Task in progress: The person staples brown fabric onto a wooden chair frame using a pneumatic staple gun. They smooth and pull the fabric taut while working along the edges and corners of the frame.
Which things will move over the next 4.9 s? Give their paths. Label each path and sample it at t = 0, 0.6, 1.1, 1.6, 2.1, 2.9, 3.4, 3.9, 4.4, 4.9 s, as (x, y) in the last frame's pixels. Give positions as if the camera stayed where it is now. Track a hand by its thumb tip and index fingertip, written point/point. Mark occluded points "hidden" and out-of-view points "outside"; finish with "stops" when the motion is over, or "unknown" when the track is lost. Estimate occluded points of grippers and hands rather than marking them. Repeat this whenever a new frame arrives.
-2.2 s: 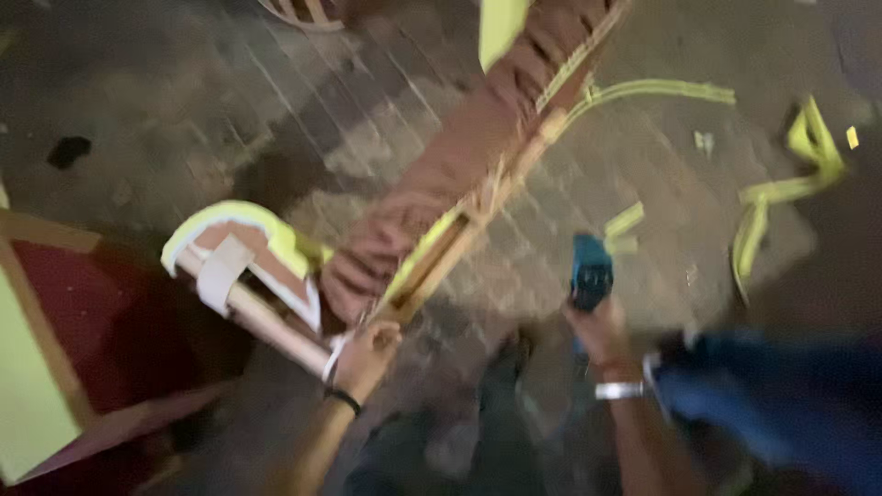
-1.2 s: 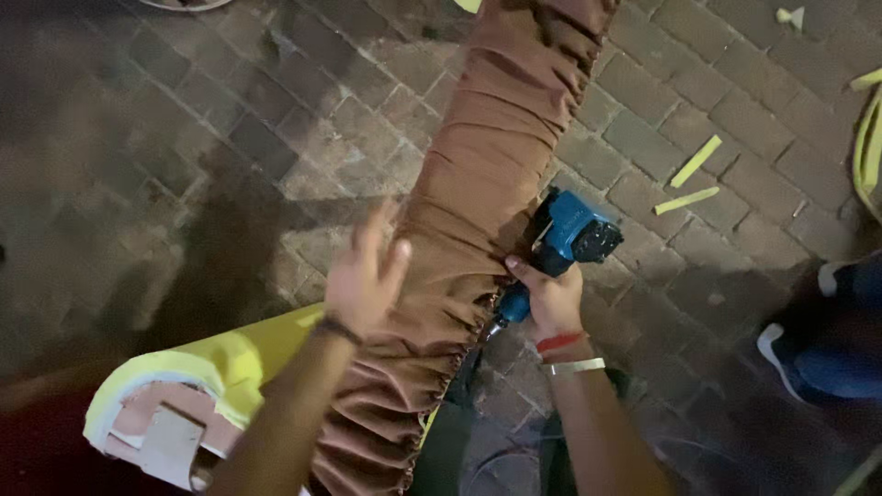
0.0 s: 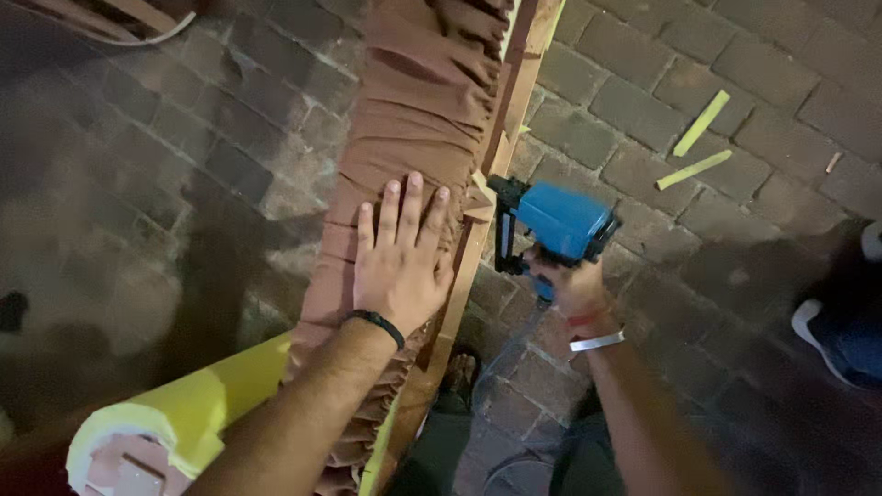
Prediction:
blue pneumatic staple gun: (557, 227) (525, 236) (529, 271) (468, 331) (485, 323) (503, 301) (483, 292) (496, 290) (498, 276) (513, 280)
brown upholstery fabric: (411, 165) (408, 192) (407, 216) (369, 272) (358, 255) (383, 252) (383, 244) (387, 224) (393, 220) (394, 209)
left hand: (442, 254)/(438, 187) (436, 261)/(430, 184) (424, 271)/(401, 191) (397, 448)/(375, 451) (374, 404)/(378, 392) (339, 313)/(314, 268) (350, 314)/(360, 266) (319, 252)/(326, 246) (402, 307)/(372, 251) (429, 320)/(413, 255)
right hand: (527, 252)/(537, 236) (505, 264)/(515, 230) (500, 301)/(506, 292) (406, 365)/(442, 343) (430, 356)/(452, 331) (445, 331)/(468, 305) (426, 335)/(441, 299) (438, 325)/(453, 301) (447, 307)/(466, 278) (481, 309)/(497, 284)

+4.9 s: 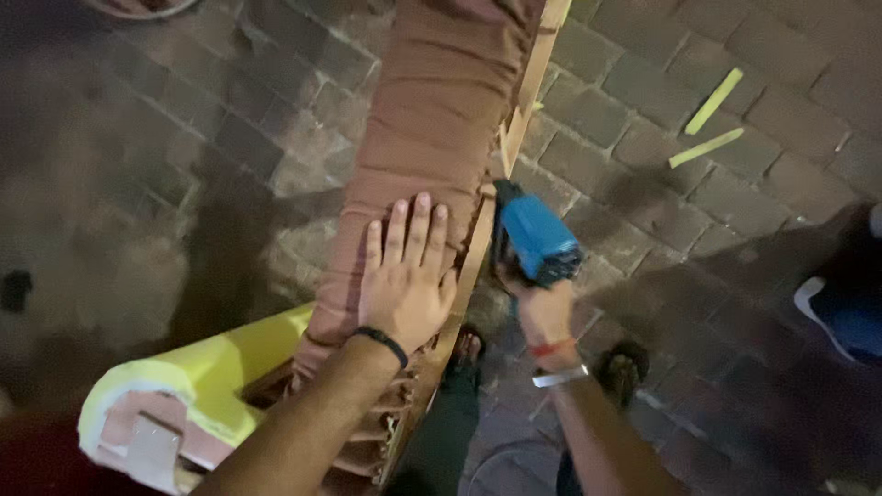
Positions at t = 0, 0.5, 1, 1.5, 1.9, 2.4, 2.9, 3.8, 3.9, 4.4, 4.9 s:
blue pneumatic staple gun: (532, 241) (542, 224) (545, 212) (532, 189) (517, 209) (512, 239) (505, 254) (479, 256) (483, 257) (486, 269) (530, 252)
brown upholstery fabric: (427, 145) (414, 164) (417, 146) (422, 141) (430, 135) (424, 142) (424, 197) (418, 204) (421, 199) (415, 204) (408, 192)
left hand: (450, 275)/(438, 206) (441, 265)/(434, 194) (450, 248)/(450, 183) (438, 234)/(442, 163) (431, 240)/(441, 157) (439, 252)/(446, 149) (435, 220)/(415, 132) (399, 248)/(374, 190) (412, 256)/(388, 199) (426, 262)/(405, 209) (429, 273)/(425, 217)
right hand: (499, 271)/(516, 247) (521, 249)/(529, 237) (525, 236)/(530, 227) (514, 216)/(515, 199) (507, 235)/(506, 222) (501, 262)/(502, 249) (465, 274)/(468, 253) (429, 280)/(452, 242) (430, 284)/(451, 244) (433, 295)/(456, 263) (511, 278)/(516, 271)

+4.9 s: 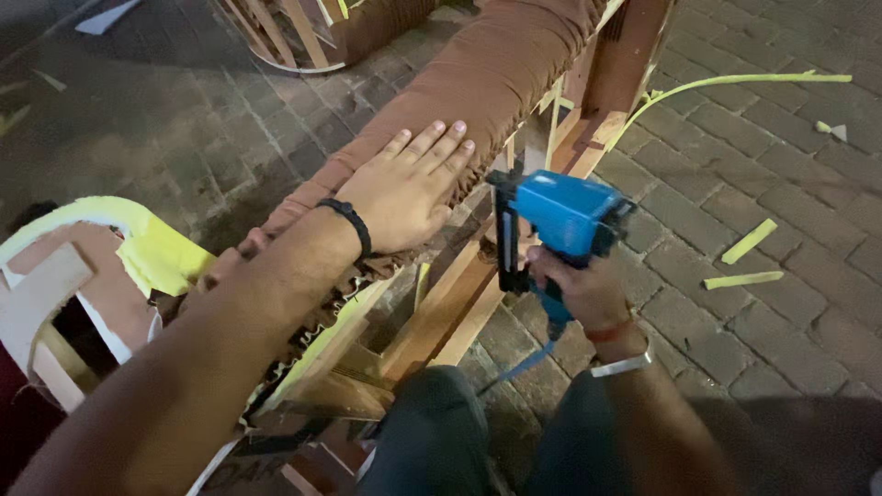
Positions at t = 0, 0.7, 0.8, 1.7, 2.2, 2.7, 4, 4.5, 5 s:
blue pneumatic staple gun: (560, 220) (530, 225) (533, 222) (506, 241) (437, 247) (469, 248) (525, 283) (494, 277) (471, 303)
brown upholstery fabric: (462, 96) (455, 106) (459, 104) (430, 134) (396, 171) (432, 140) (425, 142) (424, 143) (418, 142)
left hand: (448, 207)/(466, 140) (433, 220)/(465, 136) (430, 224)/(465, 137) (407, 209)/(378, 179) (302, 401)/(283, 389) (319, 205)/(310, 163) (400, 270)/(414, 193) (396, 273)/(413, 191) (389, 287)/(415, 184)
right hand: (531, 248)/(539, 245) (511, 256)/(516, 233) (510, 260)/(516, 234) (460, 262)/(468, 266) (383, 258)/(414, 247) (406, 272)/(425, 266) (492, 309)/(498, 311) (479, 306)/(483, 291) (458, 332)/(471, 310)

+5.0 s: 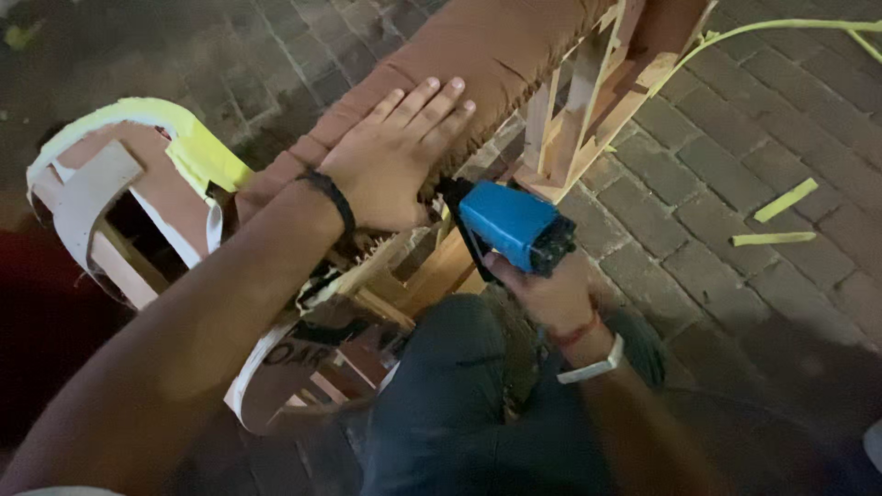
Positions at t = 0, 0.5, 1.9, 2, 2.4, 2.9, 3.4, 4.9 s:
blue pneumatic staple gun: (507, 230) (482, 45) (445, 35) (445, 35) (445, 35) (445, 35) (452, 77) (469, 266)
brown upholstery fabric: (471, 52) (405, 110) (422, 121) (425, 119) (430, 117) (442, 97) (393, 116) (423, 114)
left hand: (428, 208)/(464, 100) (399, 175)/(363, 105) (339, 176)/(323, 115) (355, 189)/(341, 123) (391, 184)/(382, 114) (406, 228)/(403, 143) (400, 234)/(403, 143) (350, 207)/(332, 132)
right hand: (493, 257)/(506, 238) (483, 106)/(517, 33) (405, 246)/(407, 269) (398, 246)/(401, 272) (417, 212)/(418, 237) (451, 182)/(447, 183) (467, 149)/(476, 90) (452, 301)/(462, 295)

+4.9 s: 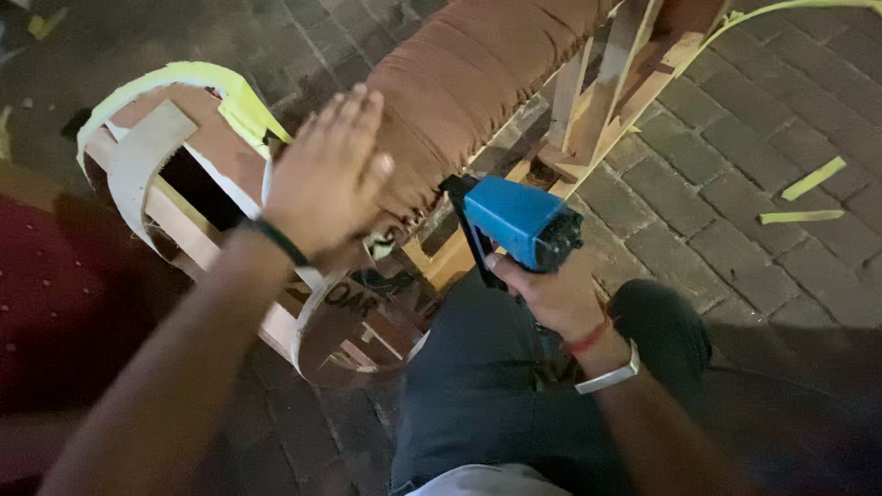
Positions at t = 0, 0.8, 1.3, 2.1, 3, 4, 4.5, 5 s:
blue pneumatic staple gun: (513, 226) (495, 259) (475, 279) (456, 327) (648, 169) outside outside outside
brown upholstery fabric: (475, 69) (457, 83) (445, 100) (451, 117) (537, 20) outside outside outside
left hand: (402, 162)/(383, 89) (394, 247)/(409, 147) (368, 280)/(337, 180) (307, 289)/(332, 262) (489, 130)/(470, 34) (435, 207)/(428, 164) outside outside
right hand: (495, 262)/(504, 257) (474, 295)/(487, 277) (463, 320)/(484, 304) (462, 352)/(462, 337) (621, 206)/(637, 217) outside outside outside

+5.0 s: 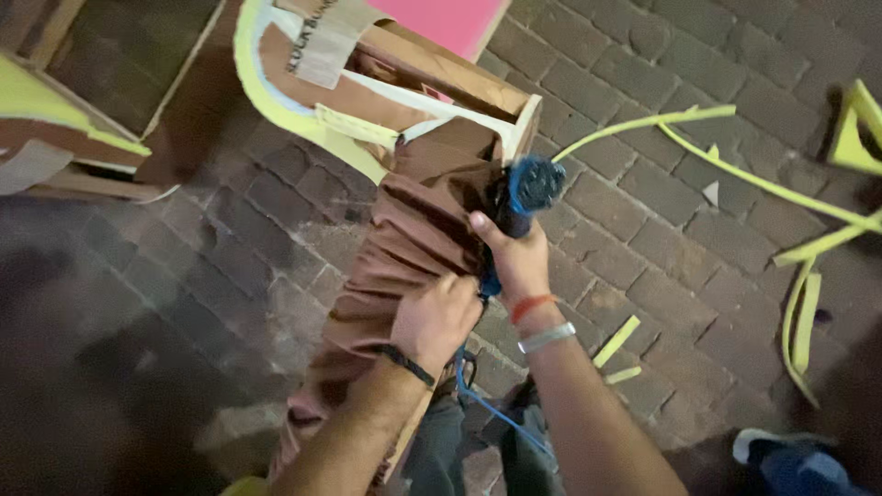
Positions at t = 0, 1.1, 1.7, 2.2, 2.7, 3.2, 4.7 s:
blue pneumatic staple gun: (524, 200) (551, 172) (554, 243) (531, 233) (540, 244) (509, 245) (513, 213)
brown upholstery fabric: (386, 296) (397, 277) (396, 279) (392, 277) (395, 276) (400, 299) (388, 295)
left hand: (472, 306)/(468, 292) (483, 210)/(468, 154) (482, 212)/(475, 152) (476, 219)/(474, 149) (481, 226)/(476, 146) (433, 195)/(429, 156) (472, 252)/(464, 193)
right hand: (479, 222)/(493, 212) (504, 190)/(518, 179) (526, 258)/(531, 250) (517, 256)/(514, 239) (518, 262)/(520, 258) (463, 265)/(476, 245) (486, 241)/(492, 231)

